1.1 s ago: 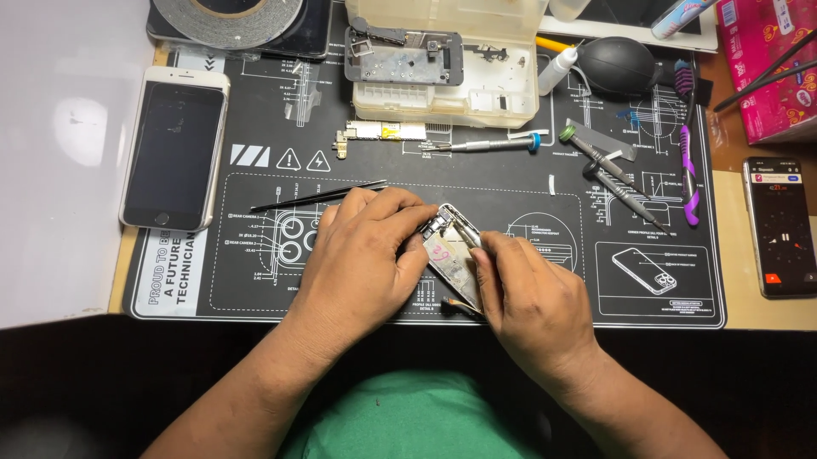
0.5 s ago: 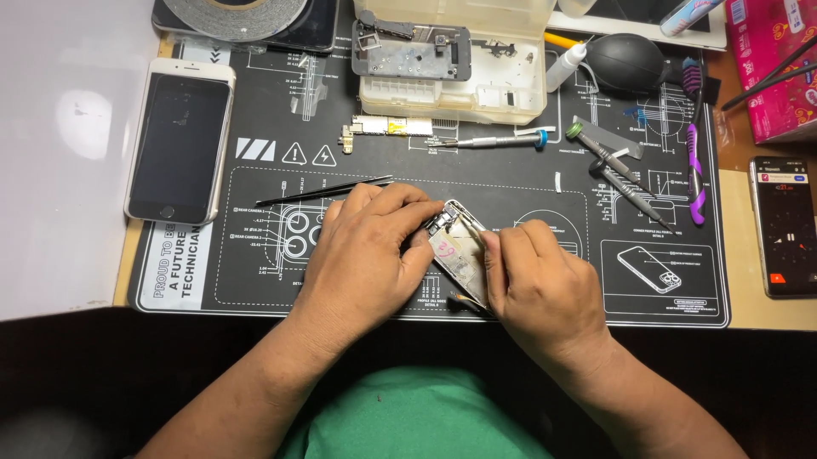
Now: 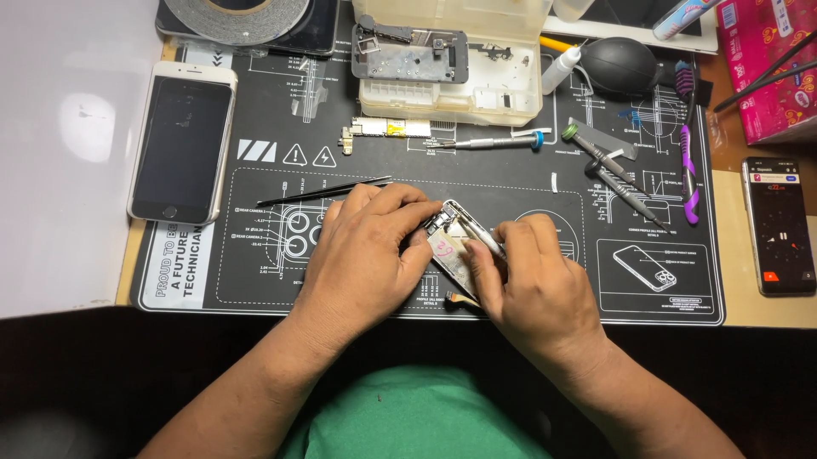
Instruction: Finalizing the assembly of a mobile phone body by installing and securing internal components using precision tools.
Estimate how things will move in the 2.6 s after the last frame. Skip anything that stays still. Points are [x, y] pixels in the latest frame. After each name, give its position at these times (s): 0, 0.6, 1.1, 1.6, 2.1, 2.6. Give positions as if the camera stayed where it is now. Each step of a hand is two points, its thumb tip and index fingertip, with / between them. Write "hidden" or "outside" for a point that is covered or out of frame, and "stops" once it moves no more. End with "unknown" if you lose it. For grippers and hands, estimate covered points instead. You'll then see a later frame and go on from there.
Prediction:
silver precision screwdriver: [485, 238] [486, 237] [487, 236] [511, 218] [504, 111] [506, 107]
left hand: [420, 235]/[441, 209] [419, 235]/[440, 208] [418, 234]/[440, 207] [417, 227]/[429, 189] [430, 82]/[424, 61] [433, 55]/[441, 68]
right hand: [472, 246]/[500, 238] [478, 246]/[502, 251] [488, 244]/[499, 243] [511, 230]/[523, 238] [503, 123]/[524, 123] [497, 114]/[522, 116]

